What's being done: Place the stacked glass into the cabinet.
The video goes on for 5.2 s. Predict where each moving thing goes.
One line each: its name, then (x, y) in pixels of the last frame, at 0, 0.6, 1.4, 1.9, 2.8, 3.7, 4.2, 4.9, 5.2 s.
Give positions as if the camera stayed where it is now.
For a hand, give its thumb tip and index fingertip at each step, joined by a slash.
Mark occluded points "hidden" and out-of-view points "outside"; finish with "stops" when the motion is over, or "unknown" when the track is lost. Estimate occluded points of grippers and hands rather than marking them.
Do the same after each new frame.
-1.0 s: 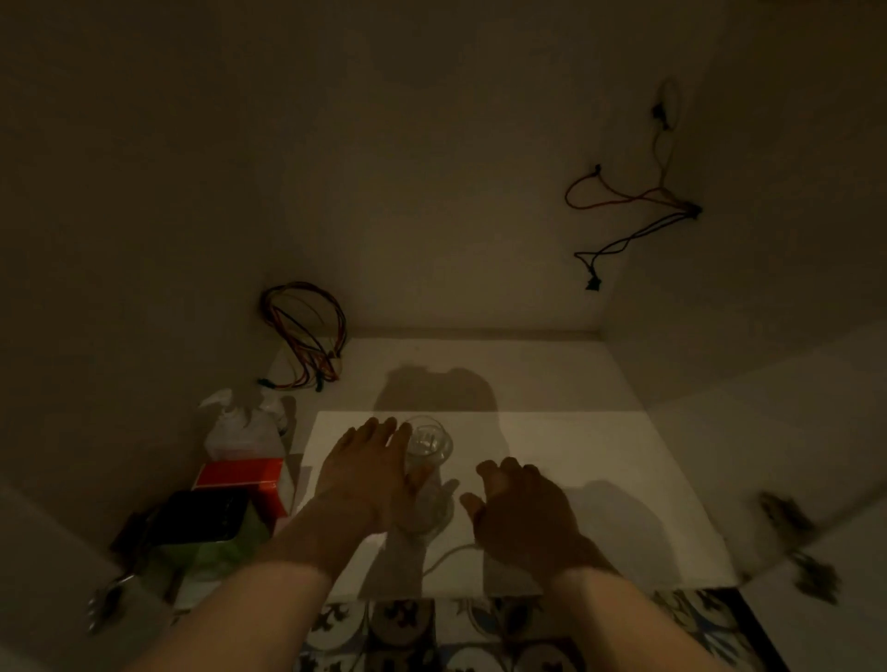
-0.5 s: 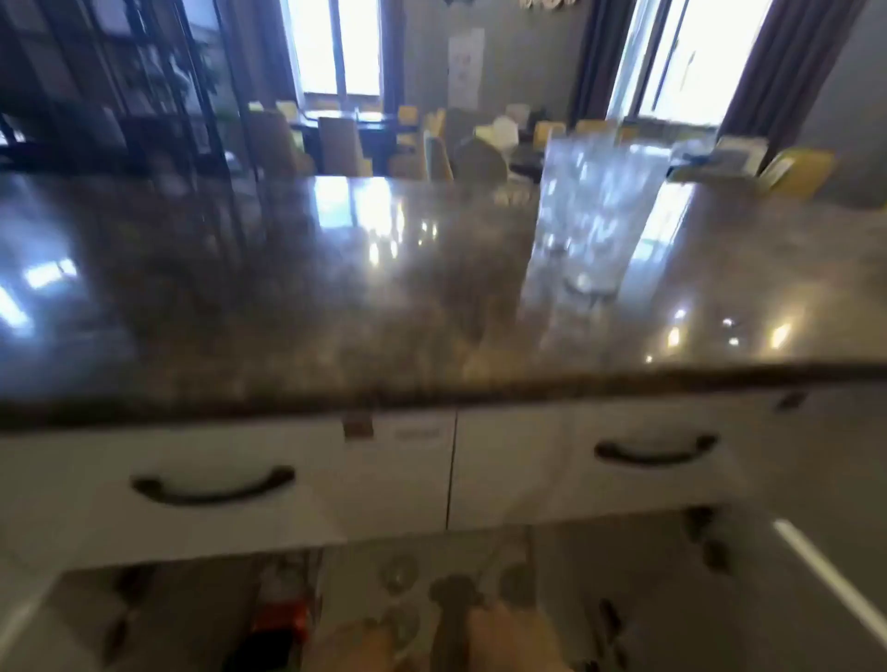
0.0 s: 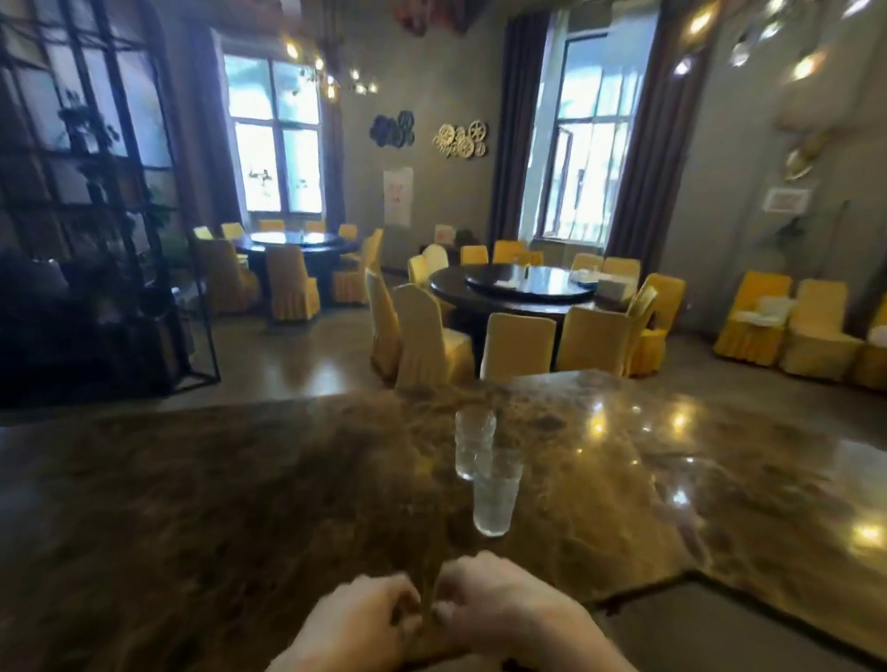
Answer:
clear drinking glass: (474, 442) (474, 442) (457, 431) (338, 530) outside outside outside stops
clear drinking glass: (495, 493) (495, 493) (488, 482) (441, 545) outside outside outside outside outside
left hand: (430, 620)/(428, 603) (486, 428)/(469, 383) (474, 436)/(457, 394) (369, 564)/(345, 471) outside outside outside outside outside
right hand: (431, 611)/(437, 608) (487, 500)/(489, 429) (491, 495)/(487, 442) (433, 562)/(425, 482) outside outside outside outside outside

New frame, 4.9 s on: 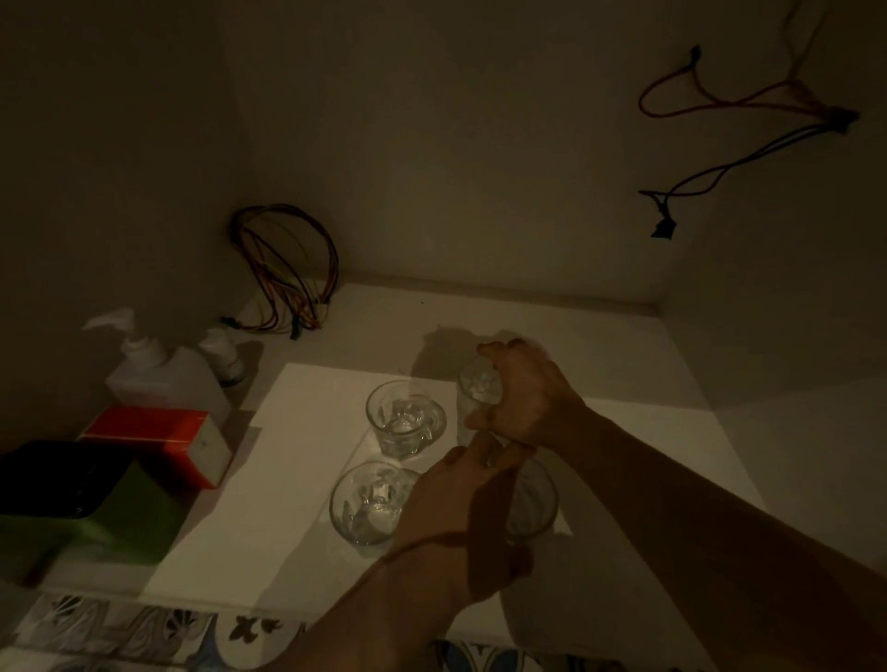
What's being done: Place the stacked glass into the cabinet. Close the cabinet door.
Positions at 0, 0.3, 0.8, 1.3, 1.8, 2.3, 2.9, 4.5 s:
left hand: (525, 548)/(531, 426) (523, 536)/(534, 432) (527, 546)/(545, 444) (528, 547)/(550, 439) (545, 502)/(511, 411) (438, 370)/(385, 318) unknown
right hand: (460, 421)/(480, 342) (453, 424)/(470, 344) (460, 436)/(465, 347) (448, 427)/(465, 346) (502, 338)/(513, 341) (625, 340)/(631, 328) unknown

